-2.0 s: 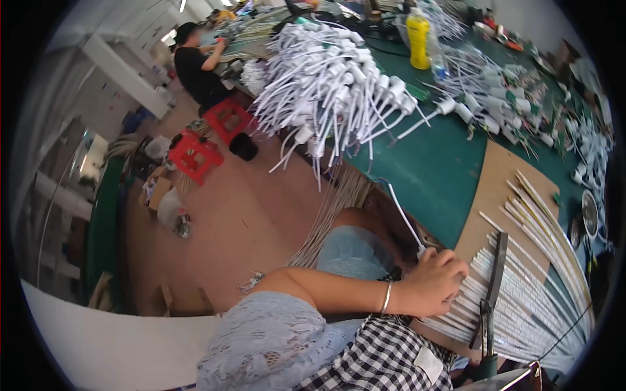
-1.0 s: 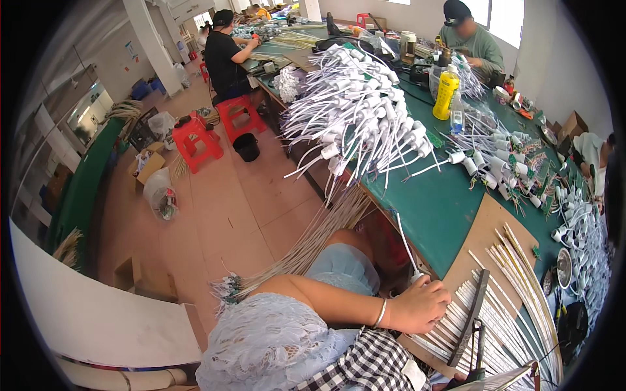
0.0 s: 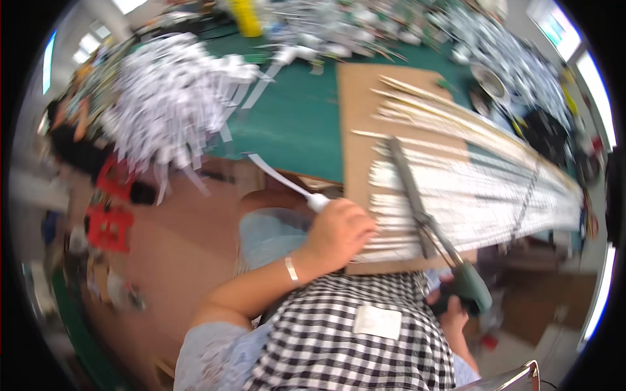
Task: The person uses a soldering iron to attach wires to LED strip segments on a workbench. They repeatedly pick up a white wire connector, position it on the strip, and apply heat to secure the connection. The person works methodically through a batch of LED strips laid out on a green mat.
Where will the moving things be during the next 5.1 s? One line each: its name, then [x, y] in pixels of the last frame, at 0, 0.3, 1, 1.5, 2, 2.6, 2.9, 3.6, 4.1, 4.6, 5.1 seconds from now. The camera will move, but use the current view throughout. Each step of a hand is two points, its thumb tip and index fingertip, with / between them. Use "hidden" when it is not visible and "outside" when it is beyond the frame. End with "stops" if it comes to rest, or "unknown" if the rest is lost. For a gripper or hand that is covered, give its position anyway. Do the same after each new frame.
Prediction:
green soldering gun: [464, 279] [448, 299] [471, 260] [448, 210] [445, 215] [445, 224] [423, 231] [448, 242] [433, 299] [432, 294] [458, 284]
white wire connector with circuit board: [318, 202] [322, 203] [321, 216] [317, 217] [320, 217] [318, 219] [306, 219] stops
left hand: [370, 235]/[370, 229] [365, 238]/[365, 236] [381, 234]/[380, 231] [379, 238]/[376, 236] [378, 234]/[377, 228] [377, 236]/[373, 228] [357, 235]/[361, 229] stops
right hand: [452, 298]/[444, 275] [434, 312]/[429, 299] [439, 269]/[439, 255] [427, 226]/[425, 198] [429, 239]/[432, 205] [425, 245]/[424, 210] [403, 257]/[414, 212] [428, 270]/[412, 234] [417, 311]/[420, 297] [419, 305]/[424, 289] [445, 296]/[434, 278]

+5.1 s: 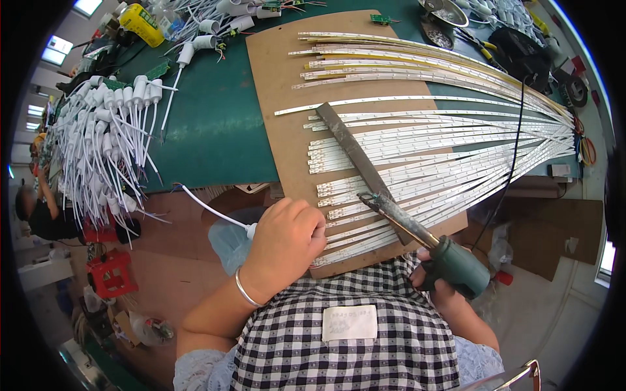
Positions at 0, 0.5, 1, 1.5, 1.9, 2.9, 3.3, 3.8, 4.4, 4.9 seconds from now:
green soldering gun: [450, 260] [455, 254] [468, 244] [478, 245] [475, 235] [361, 178] [414, 182] [397, 197] [414, 198] [466, 209]
white wire connector with circuit board: [252, 231] [254, 229] [276, 244] stops
white wire connector with circuit board: [204, 42] [204, 42] [204, 42] [206, 39] [226, 92] [247, 188] [245, 192] [253, 210] hidden hidden
white wire connector with circuit board: [209, 26] [209, 26] [209, 26] [209, 26] [244, 87] [290, 170] [277, 158] [278, 173] [261, 147] [204, 13]
left hand: [316, 230]/[315, 228] [316, 230]/[316, 225] [256, 223]/[257, 225] [216, 55]/[227, 47] [264, 127]/[267, 118] [316, 225]/[324, 212] [309, 218]/[309, 213] [316, 232]/[321, 228] [302, 198]/[302, 199] outside
right hand: [436, 279]/[421, 256] [444, 278]/[422, 250] [457, 271]/[432, 239] [467, 268]/[449, 241] [470, 259]/[441, 238] [334, 219]/[340, 205] [367, 224]/[373, 189] [358, 247]/[366, 189] [367, 246]/[383, 183] [406, 246]/[433, 191]

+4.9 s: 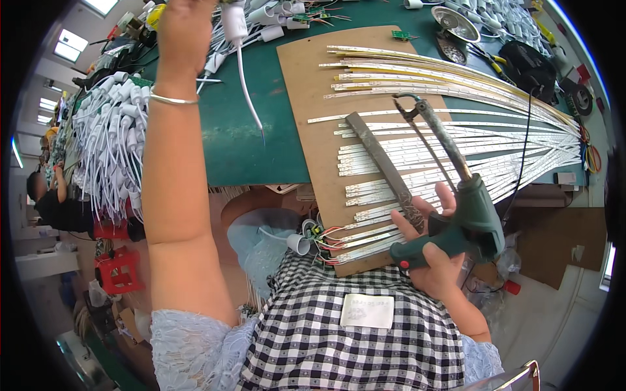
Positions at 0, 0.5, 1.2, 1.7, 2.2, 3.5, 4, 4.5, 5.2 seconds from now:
green soldering gun: [475, 210] [484, 210] [427, 205] [421, 215] [417, 213] [432, 220] [429, 217] [427, 220] [422, 221]
white wire connector with circuit board: hidden hidden [286, 180] [285, 180] [298, 199] [289, 194] [287, 192] [292, 195] [295, 196]
white wire connector with circuit board: [234, 22] [218, 74] stops
left hand: outside outside [334, 227]/[337, 226] [333, 230]/[335, 229] [340, 254]/[345, 249] [335, 239]/[336, 234] [336, 235]/[337, 231] stops
right hand: [423, 244]/[446, 195] [436, 244]/[453, 203] [387, 253]/[397, 195] [383, 260]/[388, 200] [385, 254]/[396, 186] [392, 259]/[404, 190] [390, 263]/[399, 195] [387, 263]/[387, 212] [391, 267]/[389, 208]

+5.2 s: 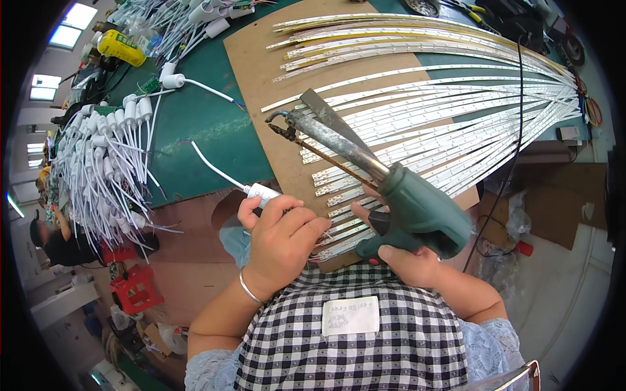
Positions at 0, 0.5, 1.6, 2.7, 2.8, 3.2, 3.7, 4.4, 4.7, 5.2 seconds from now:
green soldering gun: [413, 200] [460, 253] [431, 263] [458, 254] [467, 236] [389, 200] [392, 202] [392, 203] [409, 199] [438, 261]
right hand: [383, 255]/[372, 190] [431, 274]/[429, 230] [414, 283]/[423, 251] [429, 278]/[432, 237] [432, 271]/[431, 214] [368, 250]/[386, 154] [367, 247]/[388, 158] [367, 249]/[387, 159] [381, 248]/[387, 168] [415, 277]/[415, 256]

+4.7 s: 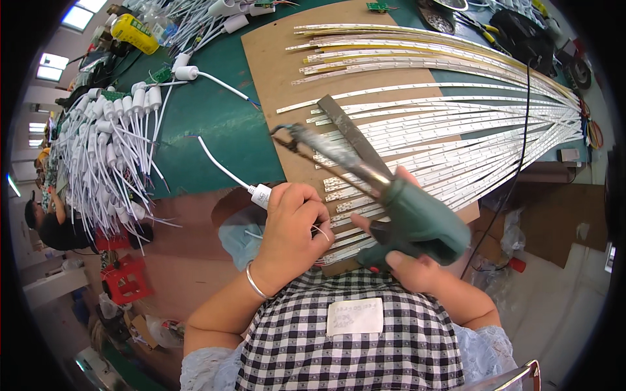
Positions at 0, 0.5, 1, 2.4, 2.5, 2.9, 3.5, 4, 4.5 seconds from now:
green soldering gun: [415, 210] [436, 272] [432, 270] [451, 265] [451, 265] [450, 264] [450, 265] [433, 270] [431, 269]
left hand: [324, 227]/[321, 222] [326, 227]/[324, 223] [325, 226]/[324, 223] [323, 226]/[322, 221] [323, 225]/[322, 222] [317, 237]/[318, 224] [321, 228]/[320, 222] stops
right hand: [386, 256]/[395, 179] [413, 286]/[414, 266] [415, 283]/[418, 267] [431, 279]/[434, 246] [432, 278]/[430, 252] [433, 274]/[427, 256] [432, 275]/[430, 249] [425, 279]/[419, 272] [427, 275]/[416, 263]

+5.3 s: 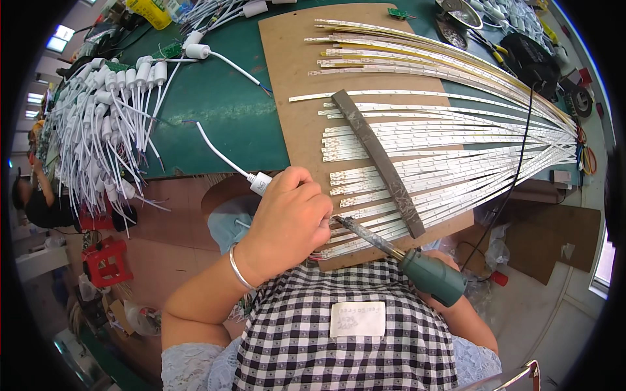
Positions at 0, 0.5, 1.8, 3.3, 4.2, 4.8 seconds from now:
green soldering gun: [424, 271] [424, 271] [482, 29] [546, 80] [541, 128] [540, 164]
white wire connector with circuit board: [198, 51] [198, 51] [198, 51] [198, 51] [198, 51] [144, 48]
left hand: [319, 221]/[320, 218] [319, 220]/[321, 217] [311, 222]/[313, 221] [325, 225]/[326, 212] [187, 38]/[171, 56] [126, 40]/[129, 37]
right hand: [414, 281]/[409, 270] [412, 281]/[408, 272] [487, 41]/[490, 23] [552, 79]/[538, 69] [545, 135]/[533, 120] [543, 179]/[526, 149]

